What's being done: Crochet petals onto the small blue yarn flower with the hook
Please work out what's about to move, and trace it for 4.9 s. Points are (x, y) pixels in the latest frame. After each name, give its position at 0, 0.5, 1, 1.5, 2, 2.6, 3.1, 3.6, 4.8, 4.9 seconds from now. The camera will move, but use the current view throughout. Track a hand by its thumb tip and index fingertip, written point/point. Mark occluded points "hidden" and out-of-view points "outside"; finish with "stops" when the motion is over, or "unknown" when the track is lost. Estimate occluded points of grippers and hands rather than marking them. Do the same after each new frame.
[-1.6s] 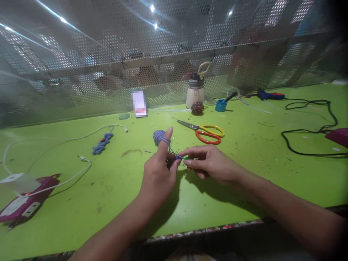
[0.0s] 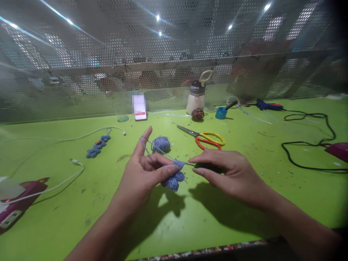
small blue crocheted yarn flower: (173, 176) (169, 175) (166, 177) (170, 180) (171, 176) (169, 179) (171, 181) (177, 180) (182, 181) (184, 179)
green-handled crochet hook: (195, 165) (198, 166) (199, 171) (198, 174) (197, 168) (196, 168) (195, 171) (194, 168) stops
left hand: (181, 168)/(150, 130) (176, 167)/(158, 134) (170, 167)/(169, 140) (177, 170)/(176, 143) (177, 165)/(171, 138) (177, 171)/(166, 138) (180, 173)/(170, 140) (187, 178)/(158, 128) (158, 150)/(159, 171) (153, 151)/(153, 182)
right hand: (196, 169)/(189, 165) (198, 169)/(191, 167) (200, 174)/(191, 174) (199, 179)/(194, 178) (195, 176)/(189, 171) (198, 173)/(193, 172) (196, 176)/(191, 173) (191, 175)/(186, 170) (199, 178)/(185, 168) (198, 176)/(185, 167)

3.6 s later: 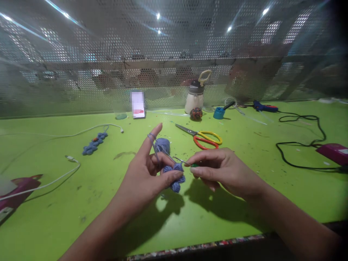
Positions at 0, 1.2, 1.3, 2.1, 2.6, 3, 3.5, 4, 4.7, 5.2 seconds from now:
small blue crocheted yarn flower: (175, 177) (181, 177) (182, 175) (169, 170) (169, 166) (169, 169) (175, 173) (170, 173) (170, 176) (173, 171)
green-handled crochet hook: (192, 165) (194, 166) (194, 164) (187, 164) (185, 165) (185, 163) (186, 163) (192, 164) (187, 165) (187, 162)
left hand: (185, 174)/(157, 125) (157, 147)/(158, 167) (152, 147)/(151, 177) (180, 165)/(163, 134) (175, 165)/(170, 129) (174, 165)/(161, 126) (184, 166)/(161, 132) (177, 166)/(158, 129) (181, 171)/(172, 134) (180, 166)/(166, 130)
right hand: (190, 171)/(184, 167) (197, 174)/(183, 165) (197, 173)/(184, 164) (188, 170)/(176, 164) (182, 169)/(174, 164) (180, 166)/(177, 162) (184, 166)/(181, 161) (194, 167)/(187, 165) (189, 168)/(184, 167) (187, 164)/(184, 164)

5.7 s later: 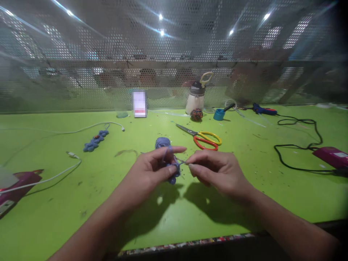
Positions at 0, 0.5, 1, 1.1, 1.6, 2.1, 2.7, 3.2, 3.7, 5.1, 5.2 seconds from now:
small blue crocheted yarn flower: (172, 172) (177, 173) (171, 173) (174, 180) (179, 174) (167, 175) (172, 173) (175, 171) (181, 174) (177, 169) (177, 170)
green-handled crochet hook: (189, 165) (187, 160) (190, 167) (189, 164) (188, 162) (197, 162) (188, 165) (190, 162) (188, 157) hidden hidden
left hand: (179, 165)/(182, 145) (183, 167)/(184, 137) (177, 167)/(182, 150) (182, 172)/(188, 152) (185, 170)/(190, 142) (170, 166)/(171, 148) (186, 176)/(164, 128) (188, 173)/(165, 126) (184, 175)/(171, 138) (180, 170)/(177, 140) (179, 170)/(177, 141)
right hand: (191, 166)/(188, 166) (186, 161)/(184, 161) (192, 168)/(190, 169) (190, 167)/(188, 168) (188, 161)/(187, 164) (197, 166)/(195, 167) (188, 167)/(187, 168) (182, 167)/(182, 168) (186, 162)/(185, 163) (181, 163)/(186, 166) (180, 164)/(185, 168)

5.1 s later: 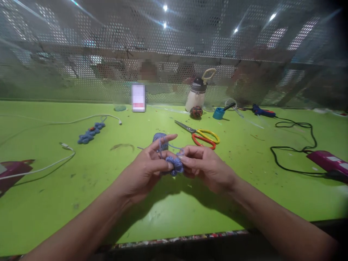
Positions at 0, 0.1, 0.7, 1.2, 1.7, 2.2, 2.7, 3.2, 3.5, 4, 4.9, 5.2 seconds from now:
small blue crocheted yarn flower: (175, 165) (174, 166) (172, 160) (173, 161) (176, 170) (177, 168) (178, 165) (176, 161) (172, 154) (176, 159) (176, 164) (177, 161)
left hand: (178, 166)/(176, 136) (177, 166)/(176, 137) (177, 161)/(171, 138) (181, 163)/(177, 132) (178, 172)/(181, 144) (178, 166)/(181, 145) (178, 165)/(180, 143) (174, 160)/(174, 140) (170, 156)/(169, 139) (178, 162)/(177, 144) (183, 157)/(184, 144) (182, 164)/(180, 139)
right hand: (179, 159)/(184, 163) (178, 160)/(183, 164) (181, 153)/(182, 157) (181, 162)/(183, 164) (178, 159)/(184, 169) (176, 155)/(182, 162) (179, 153)/(184, 160) (182, 147)/(183, 156) (181, 154)/(178, 158) (182, 158)/(183, 158) (181, 158)/(184, 162) (183, 158)/(188, 164)

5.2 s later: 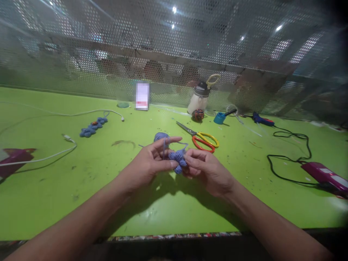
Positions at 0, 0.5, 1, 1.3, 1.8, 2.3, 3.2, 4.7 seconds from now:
left hand: (182, 164)/(181, 139) (176, 159)/(174, 146) (176, 158)/(172, 144) (178, 154)/(172, 142) (180, 161)/(176, 149) (180, 161)/(177, 149) (176, 154)/(179, 147) (177, 158)/(176, 143)
right hand: (184, 158)/(187, 164) (183, 158)/(185, 163) (183, 158)/(184, 163) (185, 157)/(181, 159) (182, 161)/(185, 167) (189, 159)/(189, 168) (185, 153)/(185, 157) (181, 155)/(184, 161)

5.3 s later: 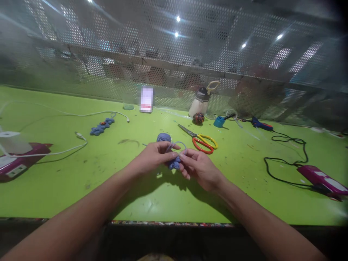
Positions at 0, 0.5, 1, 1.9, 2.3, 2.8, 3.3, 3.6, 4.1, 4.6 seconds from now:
small blue crocheted yarn flower: (175, 162) (177, 160) (175, 159) (174, 159) (174, 156) (175, 155) (173, 156) (173, 158) (165, 155) (160, 152)
left hand: (182, 154)/(181, 149) (180, 153)/(179, 148) (176, 152)/(180, 141) (172, 152)/(177, 134) (172, 150)/(176, 137) (172, 151)/(172, 128) (173, 151)/(170, 128) (179, 148)/(177, 133) (175, 153)/(174, 135) (169, 149)/(169, 134)
right hand: (179, 154)/(181, 162) (175, 161)/(176, 162) (176, 160)/(177, 161) (176, 162)/(179, 162) (180, 151)/(181, 155) (187, 143)/(179, 148) (178, 155)/(177, 154) (177, 154)/(176, 153) (185, 145)/(182, 142) (189, 155)/(189, 151)

